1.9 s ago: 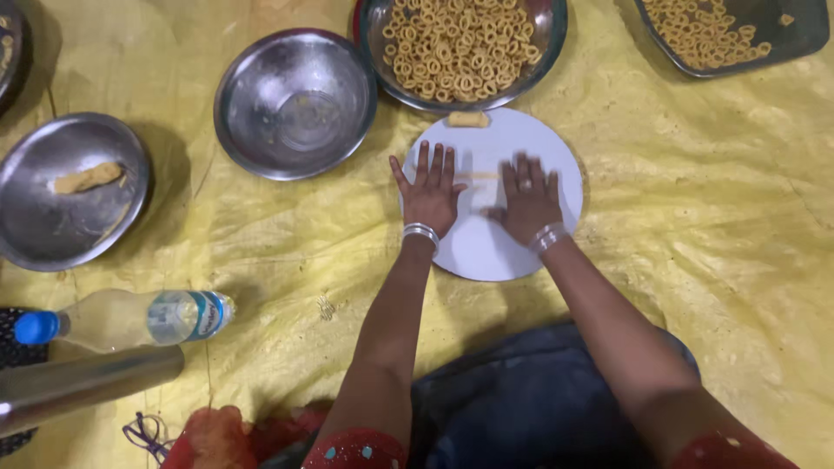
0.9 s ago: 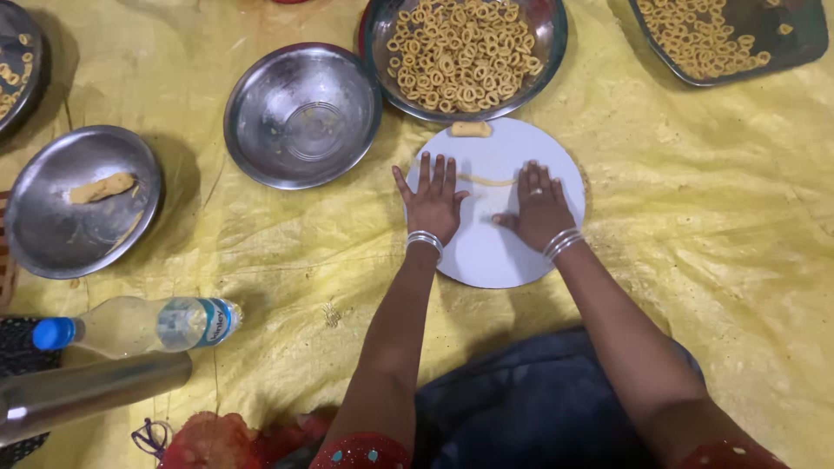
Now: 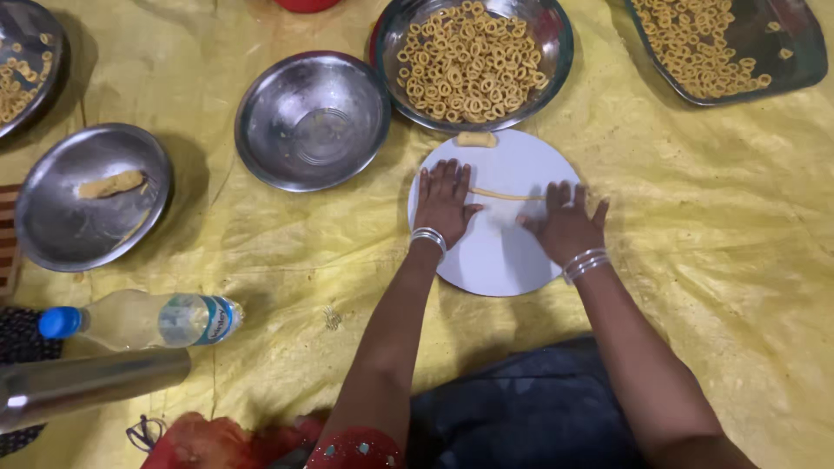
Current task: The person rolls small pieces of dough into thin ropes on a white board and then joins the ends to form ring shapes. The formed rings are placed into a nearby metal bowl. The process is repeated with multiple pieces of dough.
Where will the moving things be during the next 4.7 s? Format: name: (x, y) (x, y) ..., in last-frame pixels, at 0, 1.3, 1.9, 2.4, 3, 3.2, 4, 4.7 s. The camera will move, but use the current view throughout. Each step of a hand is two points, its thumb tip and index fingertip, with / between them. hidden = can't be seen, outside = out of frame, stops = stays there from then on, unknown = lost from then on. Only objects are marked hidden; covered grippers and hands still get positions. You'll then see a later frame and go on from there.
long thin dough rope: (503, 195) (490, 204) (491, 213) (490, 209) (484, 210) (483, 207) (483, 201) (489, 191)
left hand: (482, 206)/(465, 165) (531, 261)/(497, 210) (500, 249)/(484, 212) (498, 246)/(479, 209) (484, 251)/(474, 208) (473, 225)/(474, 180) (459, 191)/(447, 168) (461, 193)/(447, 167)
right hand: (520, 222)/(555, 186) (536, 185)/(570, 161) (536, 192)/(566, 169) (521, 198)/(554, 167) (484, 244)/(491, 200) (479, 237)/(490, 191) (470, 244)/(493, 186) (479, 239)/(507, 187)

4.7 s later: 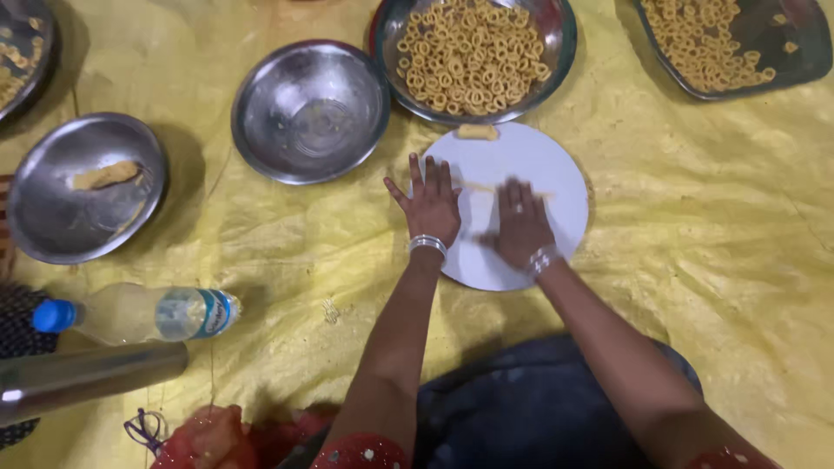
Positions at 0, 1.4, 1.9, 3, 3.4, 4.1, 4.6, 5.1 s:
long thin dough rope: (485, 188) (475, 215) (494, 215) (504, 214) (499, 224) (501, 244) (506, 241) (507, 217)
left hand: (456, 189)/(442, 163) (443, 219)/(442, 208) (447, 212)/(453, 210) (458, 199)/(474, 183) (475, 212)/(465, 178) (519, 250)/(496, 196) (526, 246)/(500, 191) (518, 198)/(486, 152)
right hand: (474, 236)/(503, 183) (493, 211)/(492, 195) (461, 222)/(467, 215) (531, 187)/(533, 180) (532, 189)/(534, 178) (551, 170)/(577, 142) (547, 172)/(580, 141) (544, 174)/(579, 143)

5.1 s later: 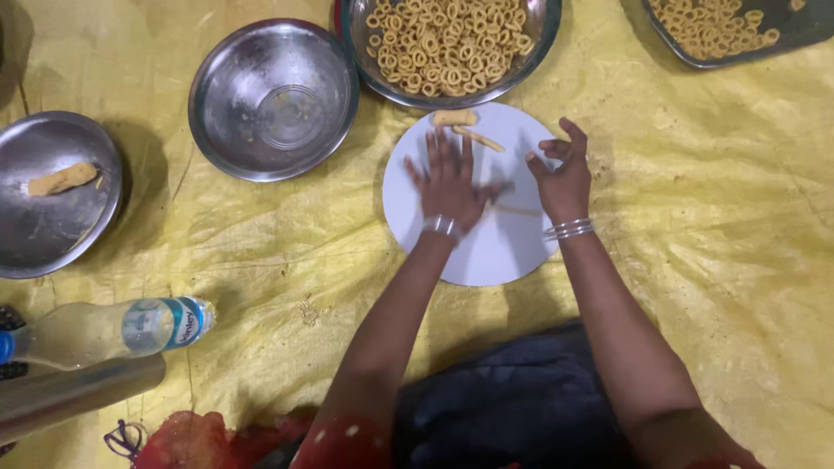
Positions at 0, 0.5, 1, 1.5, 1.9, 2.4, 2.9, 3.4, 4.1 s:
long thin dough rope: (487, 208) (480, 200) (477, 200) (487, 220) (484, 199) (482, 189) (474, 214) (477, 198) (475, 215)
left hand: (498, 187)/(462, 138) (473, 168)/(446, 117) (468, 159)/(431, 117) (488, 219)/(452, 168) (500, 187)/(472, 137) (495, 162)/(461, 105) (540, 262)/(515, 201) (548, 237)/(530, 179) (468, 222)/(442, 171)
right hand: (526, 159)/(562, 124) (532, 155)/(566, 123) (534, 148)/(573, 121) (534, 148)/(572, 123) (539, 145)/(575, 122) (541, 149)/(576, 127) (592, 128)/(627, 113) (585, 127)/(617, 112) (531, 150)/(580, 124)

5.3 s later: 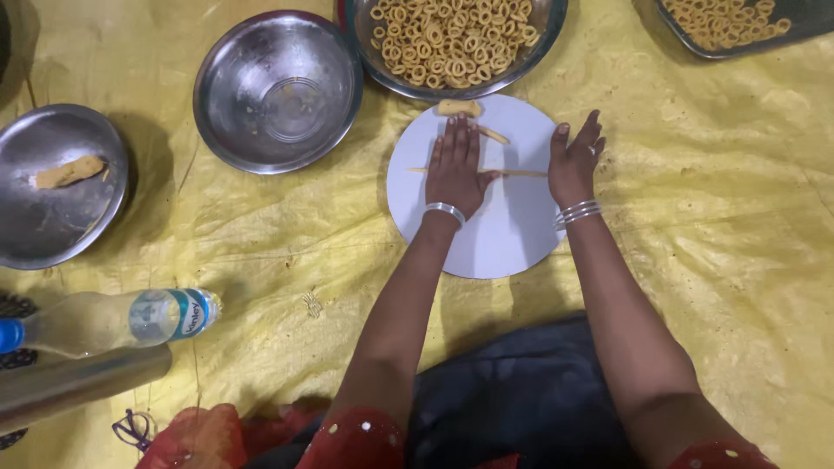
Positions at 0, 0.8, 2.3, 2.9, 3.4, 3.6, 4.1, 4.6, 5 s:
long thin dough rope: (482, 172) (484, 181) (467, 179) (466, 181) (468, 193) (469, 187) (469, 186) (474, 192) (474, 210)
left hand: (498, 171)/(470, 125) (500, 187)/(471, 140) (424, 179)/(393, 152) (384, 173)/(383, 150) (402, 182)/(400, 155) (399, 184)/(379, 150) (410, 227)/(386, 211) (408, 233)/(396, 204) (405, 229)/(398, 200)
right hand: (561, 123)/(597, 112) (556, 127)/(592, 116) (455, 217)/(496, 165) (467, 213)/(499, 164) (411, 242)/(435, 185) (406, 221)/(432, 165) (403, 216)/(430, 161) (398, 231)/(405, 177) (403, 256)/(404, 208)

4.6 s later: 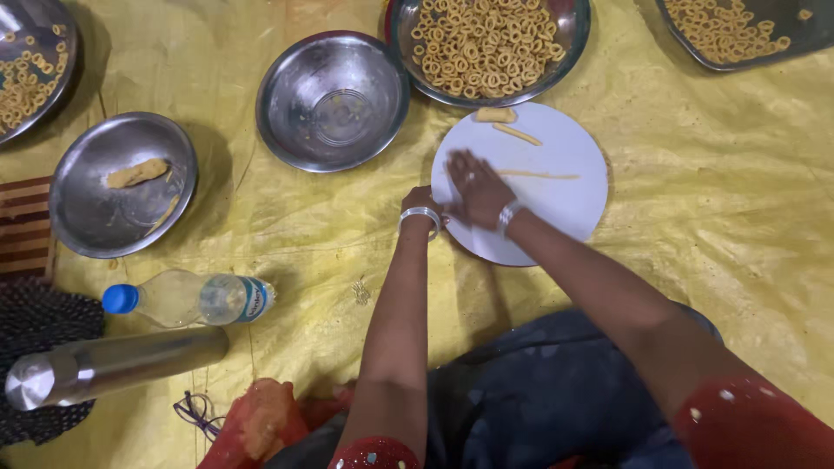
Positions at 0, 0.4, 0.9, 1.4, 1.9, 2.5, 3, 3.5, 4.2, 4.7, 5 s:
right hand: (444, 211)/(451, 162) (449, 233)/(450, 189) (457, 227)/(466, 178) (523, 191)/(550, 147) (534, 198)/(573, 159) (525, 222)/(566, 183) (524, 222)/(564, 182) (519, 223)/(555, 179) (460, 221)/(489, 175) (498, 221)/(531, 172) (564, 192)/(577, 178)

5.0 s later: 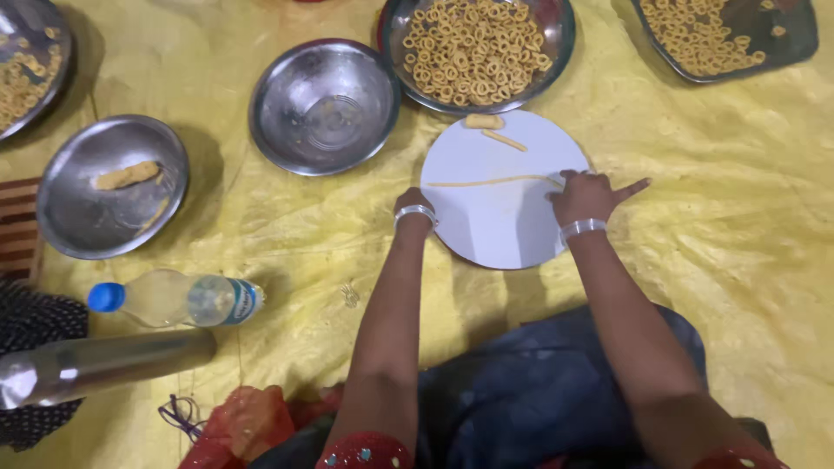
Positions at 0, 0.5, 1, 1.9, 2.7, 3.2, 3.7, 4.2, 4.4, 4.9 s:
long thin dough rope: (500, 180) (497, 180) (489, 179) (484, 174) (483, 174) (483, 178) (484, 178) (486, 178) stops
small dough ring: hidden hidden hidden (518, 163) (518, 171) (517, 178) (510, 182) (504, 169) (493, 138) (470, 72)
left hand: (433, 214)/(421, 206) (518, 195)/(524, 199) (501, 165)/(503, 163) (512, 151)/(514, 161) (518, 164)/(512, 170) (521, 170)/(512, 179) (513, 174)/(509, 180) (503, 178)/(500, 172) (498, 138)/(491, 137) (468, 73)/(472, 66)
right hand: (551, 199)/(564, 186) (545, 190)/(542, 181) (540, 172)/(532, 162) (528, 162)/(524, 148) (529, 159)/(524, 154) (529, 169)/(518, 156) (525, 172)/(516, 163) (526, 166)/(521, 161) (522, 169)/(522, 163) (524, 164)/(522, 156)

